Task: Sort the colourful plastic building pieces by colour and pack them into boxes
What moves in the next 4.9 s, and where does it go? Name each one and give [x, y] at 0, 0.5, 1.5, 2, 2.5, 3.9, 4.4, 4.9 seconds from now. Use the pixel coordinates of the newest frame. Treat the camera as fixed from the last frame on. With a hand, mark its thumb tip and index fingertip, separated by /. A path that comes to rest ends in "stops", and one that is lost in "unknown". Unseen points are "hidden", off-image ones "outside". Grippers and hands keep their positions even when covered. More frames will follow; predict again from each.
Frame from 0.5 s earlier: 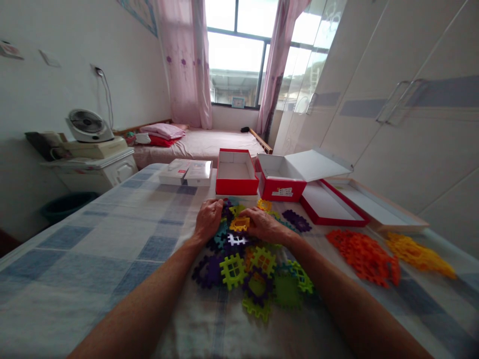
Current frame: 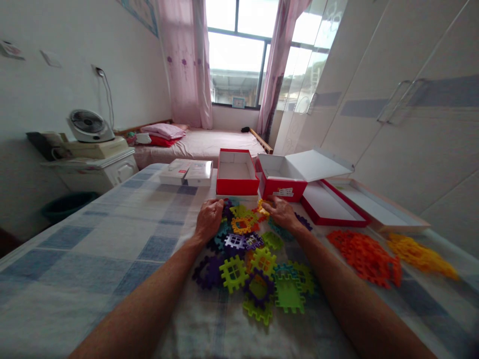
bunch of yellow building pieces: [263, 207] [264, 207] [250, 211] [338, 229] [414, 244] stops
bunch of orange building pieces: hidden hidden hidden [261, 218] [261, 218] [263, 212] [264, 233] [247, 228]
right hand: [264, 203]/[264, 200] [261, 214]/[265, 205] [253, 222]/[256, 208] unknown

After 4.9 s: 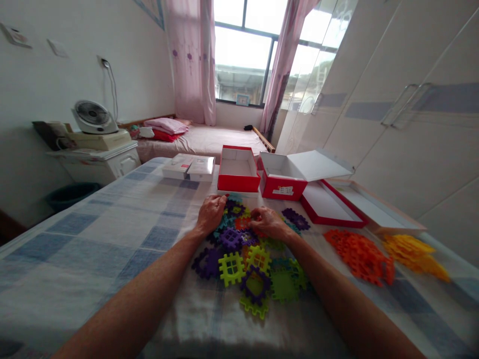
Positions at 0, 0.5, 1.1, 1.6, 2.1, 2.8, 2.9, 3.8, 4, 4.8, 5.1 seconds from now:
bunch of orange building pieces: [246, 223] [254, 209] [355, 246] hidden hidden hidden hidden hidden hidden hidden hidden
small stack of yellow building pieces: hidden hidden hidden [256, 257] [256, 257] [256, 257] [253, 251] [262, 242] [260, 255] [285, 238] [411, 250]
purple square frame piece: [255, 285] [255, 285] [255, 285] [255, 285] [255, 285] [272, 244] [275, 247] stops
lime green window piece: [258, 258] [258, 258] [258, 258] [258, 258] [258, 258] [264, 239] hidden hidden hidden hidden hidden
right hand: [249, 224]/[250, 221] [264, 207]/[263, 205] [358, 244]/[355, 241] [349, 231]/[342, 225] [282, 280]/[271, 248] [267, 243]/[260, 236] [261, 259]/[251, 243] [266, 248]/[261, 229] [267, 264]/[258, 240] [286, 251]/[281, 224] [412, 256]/[425, 247]

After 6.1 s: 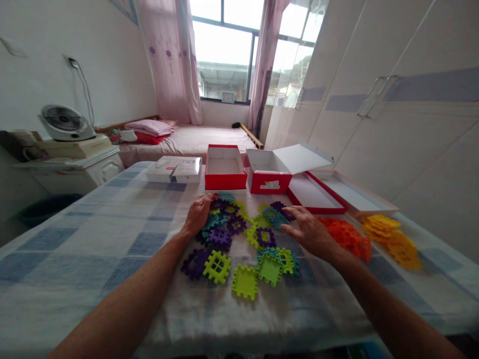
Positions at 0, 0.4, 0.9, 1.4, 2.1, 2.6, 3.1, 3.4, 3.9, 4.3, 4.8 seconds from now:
bunch of teal building pieces: hidden hidden hidden hidden [260, 223] [260, 223] [261, 222] [280, 231] [281, 233] [279, 236] [262, 203]
left hand: [210, 194]/[218, 199] [200, 190]/[209, 195] [208, 187]/[226, 196] [218, 196]/[229, 199] [212, 193]/[224, 200] [212, 193]/[223, 202] [213, 193]/[223, 203] [213, 194]/[223, 203] [217, 195]/[223, 204] [231, 217]/[228, 211] [219, 201]/[219, 200]
right hand: [282, 223]/[280, 210] [268, 215]/[274, 205] [267, 214]/[263, 201] [274, 207]/[271, 196] [278, 207]/[276, 203] [276, 214]/[276, 202] [265, 219]/[264, 216] [278, 233]/[272, 223] [280, 237]/[277, 227] [283, 243]/[276, 232] [261, 202]/[258, 205]

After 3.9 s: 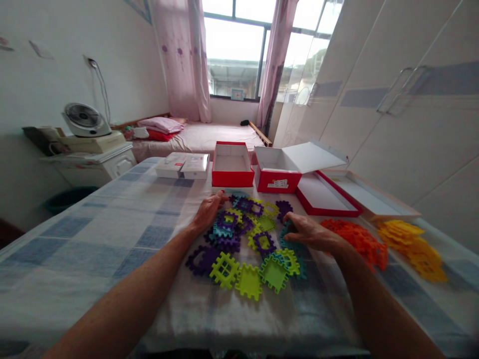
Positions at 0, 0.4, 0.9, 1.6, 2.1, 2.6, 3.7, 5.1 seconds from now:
bunch of teal building pieces: [288, 233] [287, 237] [269, 202] [258, 198] [242, 203] [251, 188] [218, 190] [224, 194]
stack of teal building pieces: hidden hidden [290, 245] [290, 245] [290, 245] [290, 245] hidden [315, 246]
left hand: [223, 192]/[229, 202] [237, 215]/[234, 208] [225, 198]/[225, 197] [225, 202]/[228, 201] [228, 204]/[232, 204] [231, 198]/[231, 192] [219, 189]/[217, 194] [224, 194]/[221, 198]
right hand: [287, 238]/[284, 228] [290, 244]/[283, 233] [268, 201]/[265, 203] [256, 198]/[259, 192] [246, 211]/[241, 196] [248, 191]/[253, 176] [237, 216]/[235, 217] [311, 250]/[305, 239]

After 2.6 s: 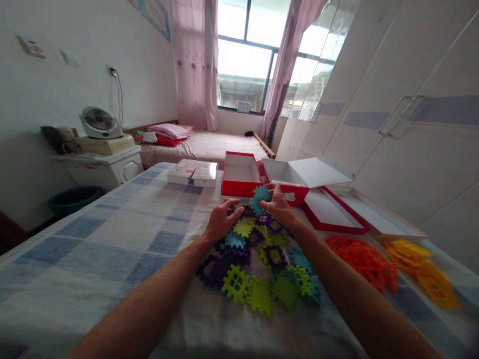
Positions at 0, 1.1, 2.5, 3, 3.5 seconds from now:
bunch of teal building pieces: [260, 199] [230, 199] [236, 204] [236, 205] [240, 208]
stack of teal building pieces: [299, 259] hidden [326, 262] [314, 275] [315, 283]
left hand: [242, 208]/[242, 202] [232, 198]/[228, 203] [236, 203]/[232, 207] [237, 205]/[234, 208] [243, 208]/[239, 210]
right hand: [259, 203]/[264, 188] [247, 226]/[245, 227] [322, 265]/[315, 254] [313, 273]/[300, 260] [316, 286]/[309, 269]

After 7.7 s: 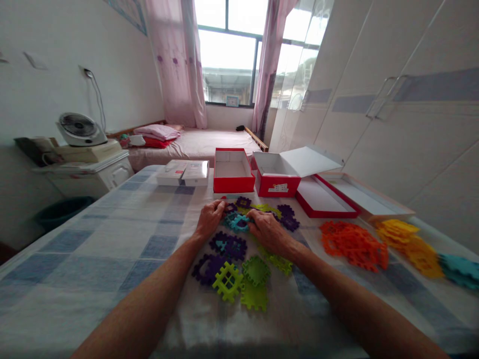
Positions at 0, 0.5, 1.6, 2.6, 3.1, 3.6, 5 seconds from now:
bunch of teal frame pieces: [239, 222] [232, 219] [245, 200] [467, 244] hidden hidden [451, 258]
teal building piece: [221, 244] [221, 244] [221, 244] [221, 244] [221, 244] [221, 244] [258, 216]
left hand: [227, 202]/[230, 206] [226, 203]/[228, 211] [226, 199]/[229, 205] [231, 203]/[229, 209] [228, 203]/[227, 207] [215, 201]/[220, 199] [218, 204]/[223, 204]
right hand: [251, 222]/[247, 221] [240, 216]/[237, 218] [242, 203]/[248, 187] [465, 230]/outside unknown

